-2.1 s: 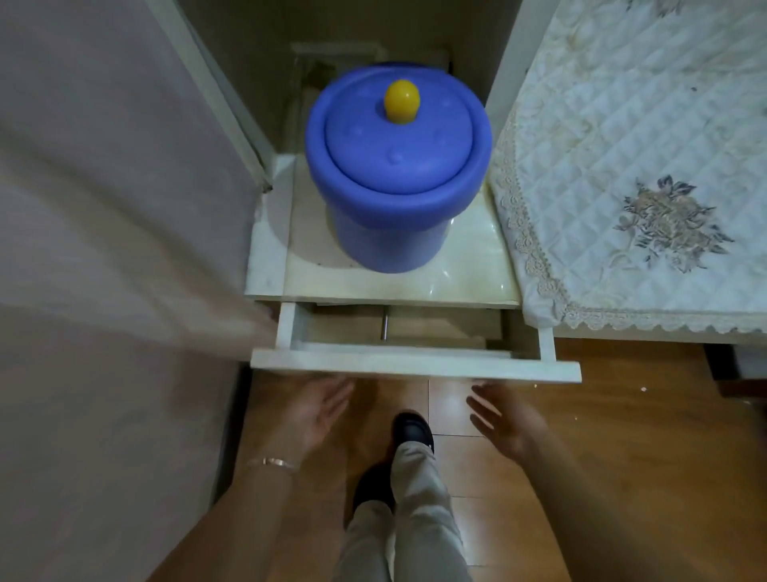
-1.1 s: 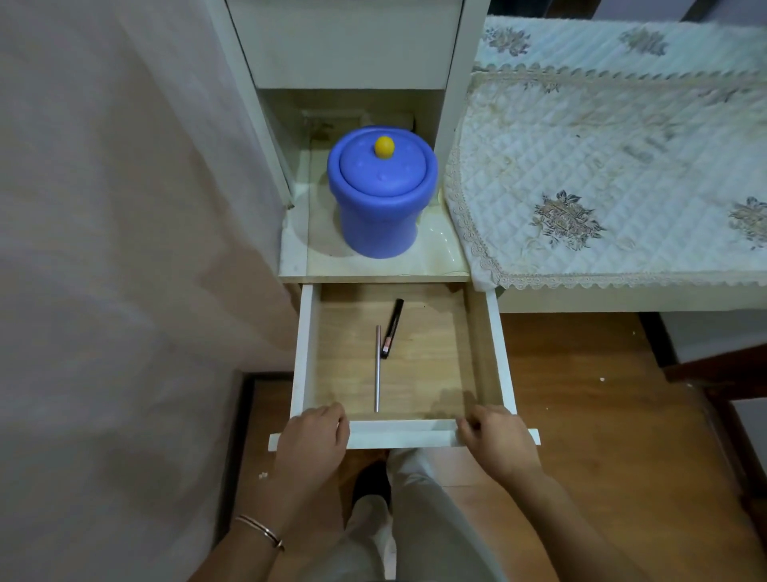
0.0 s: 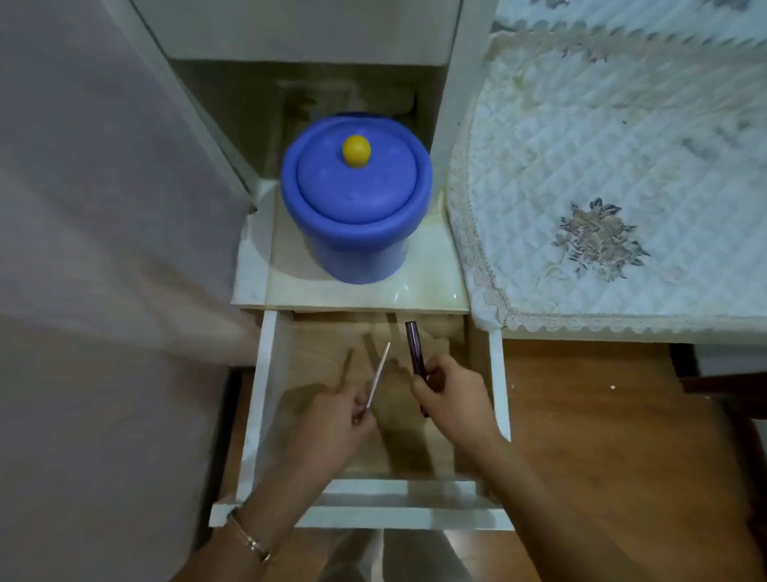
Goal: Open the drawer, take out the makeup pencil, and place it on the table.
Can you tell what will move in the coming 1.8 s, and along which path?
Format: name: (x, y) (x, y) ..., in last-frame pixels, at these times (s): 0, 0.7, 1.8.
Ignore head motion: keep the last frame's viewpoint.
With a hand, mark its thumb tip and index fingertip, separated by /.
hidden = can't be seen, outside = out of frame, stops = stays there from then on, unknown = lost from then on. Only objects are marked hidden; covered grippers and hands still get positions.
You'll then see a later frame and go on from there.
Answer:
small white drawer with wooden bottom: (378, 432) (378, 432) (386, 404)
thin silver makeup pencil: (376, 380) (527, 210) (528, 229)
black makeup pencil: (418, 364) (607, 194) (591, 235)
left hand: (378, 406)/(382, 408) (536, 206)/(528, 208) (280, 540)/(280, 509)
right hand: (412, 377)/(419, 380) (596, 204)/(595, 214) (441, 542)/(460, 517)

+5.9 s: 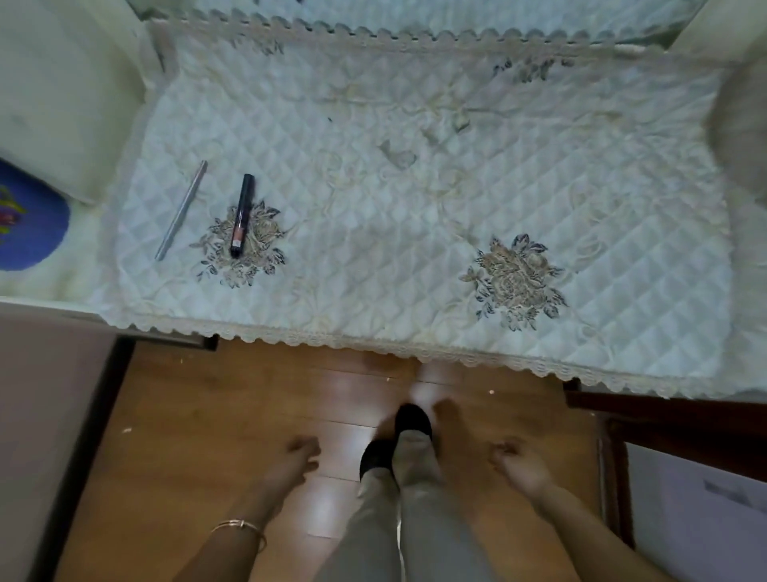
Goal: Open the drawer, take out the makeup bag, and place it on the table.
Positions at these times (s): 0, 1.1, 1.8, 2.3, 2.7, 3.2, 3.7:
wide white drawer: hidden (317, 459) (290, 548) (284, 580) (276, 521) stops
white makeup pouch with snap: hidden hidden (296, 460) (296, 460) (296, 460) (263, 471) (310, 209)

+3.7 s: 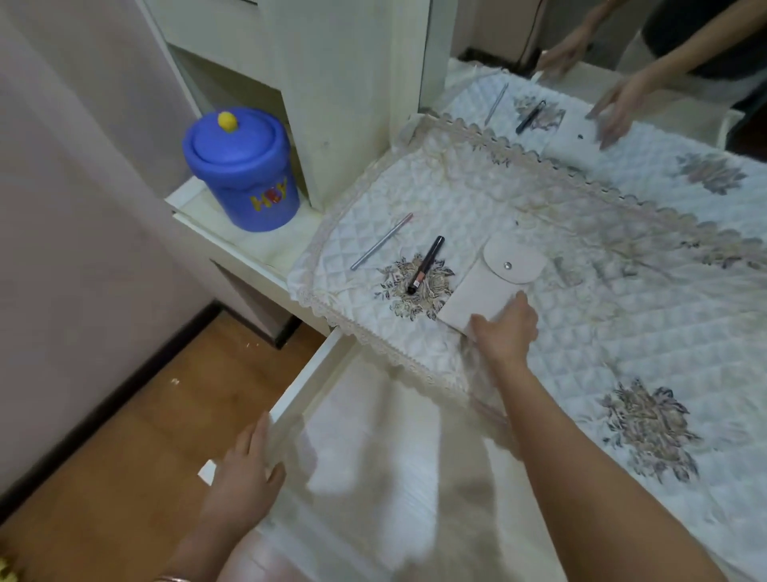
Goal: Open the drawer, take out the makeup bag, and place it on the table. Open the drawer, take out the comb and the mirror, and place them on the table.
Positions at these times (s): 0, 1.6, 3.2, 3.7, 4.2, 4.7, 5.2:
wide white drawer: (395, 480) (452, 422) (469, 421) stops
left hand: (282, 460)/(262, 410) (405, 379)/(402, 339) unknown
right hand: (477, 314)/(512, 298) (530, 482)/(560, 416) outside unknown

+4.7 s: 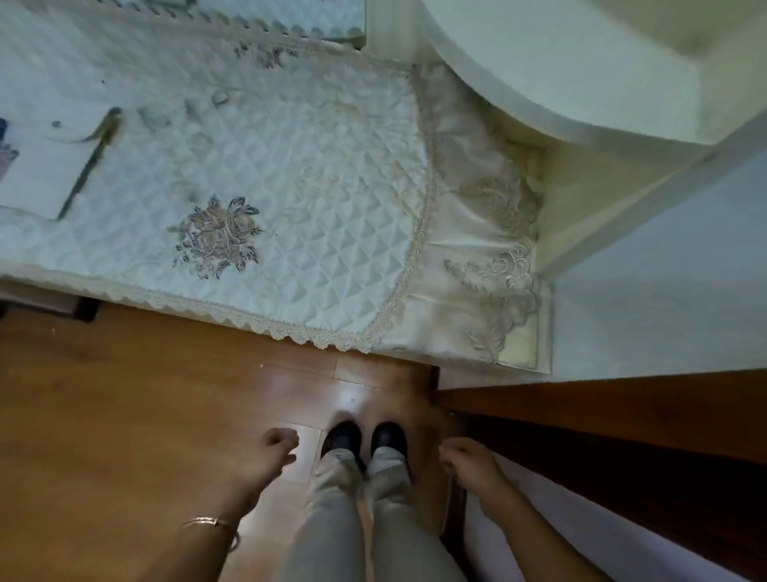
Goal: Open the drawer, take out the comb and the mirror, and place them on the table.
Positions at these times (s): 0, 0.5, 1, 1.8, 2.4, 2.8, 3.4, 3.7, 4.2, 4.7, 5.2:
small white drawer with wooden bottom: (431, 361) (397, 356) (385, 392) (379, 426) (373, 442) (373, 442) (373, 442) (373, 442) (373, 442) (373, 442) (385, 425)
white comb: hidden hidden (320, 457) (320, 457) (320, 457) (337, 422) (332, 424) (293, 391) (277, 203) (272, 217) (272, 215)
yellow hand mirror: hidden hidden (416, 361) (416, 361) (416, 361) (406, 407) (397, 412) (390, 384) (365, 204) (351, 203) (351, 203)
left hand: (302, 436)/(302, 441) (325, 357)/(338, 344) (291, 434)/(296, 422) (280, 501)/(286, 501) (317, 468)/(310, 460) (345, 443)/(322, 418) (331, 437)/(327, 436) (296, 400)/(295, 398) (262, 215)/(261, 202) (242, 252)/(250, 237) (246, 536)/(261, 507)
right hand: (440, 453)/(437, 457) (428, 371)/(430, 365) (400, 463)/(406, 444) (427, 526)/(426, 537) (403, 504)/(399, 521) (392, 457)/(399, 458) (385, 465)/(390, 457) (379, 456)/(379, 446) (350, 235)/(353, 233) (356, 262)/(359, 248) (417, 550)/(423, 537)

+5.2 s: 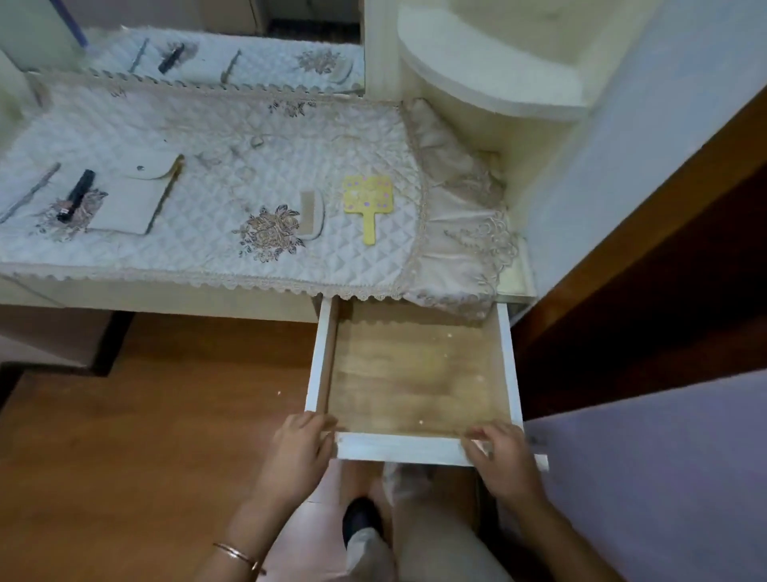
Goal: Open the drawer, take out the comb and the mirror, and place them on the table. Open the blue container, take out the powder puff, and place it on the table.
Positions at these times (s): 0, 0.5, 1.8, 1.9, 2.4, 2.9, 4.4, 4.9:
small white drawer with wooden bottom: (415, 384) (414, 378) (403, 335) (403, 334) (432, 296) (432, 296) hidden hidden
left hand: (333, 431)/(335, 426) (342, 459)/(332, 449) (339, 314)/(340, 276) (340, 316)/(340, 278) outside outside unknown
right hand: (465, 443)/(468, 436) (473, 464)/(489, 446) (464, 310)/(480, 280) (467, 312)/(478, 280) (434, 511)/(433, 505) (292, 522)/(297, 538) unknown

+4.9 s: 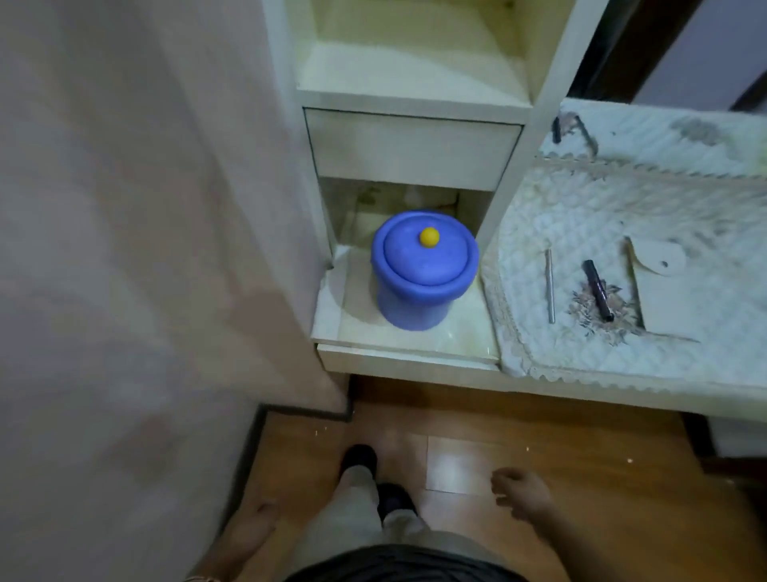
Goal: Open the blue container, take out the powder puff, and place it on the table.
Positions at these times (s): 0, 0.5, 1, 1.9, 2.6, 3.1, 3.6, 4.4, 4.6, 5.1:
blue lid with yellow knob: (427, 250) (427, 250) (423, 252) (489, 315) (488, 323) (488, 323) (488, 323) (490, 317) (538, 263) (418, 256)
round white powder puff: hidden hidden hidden (420, 262) (409, 264) (485, 229) (553, 214) (526, 230) stops

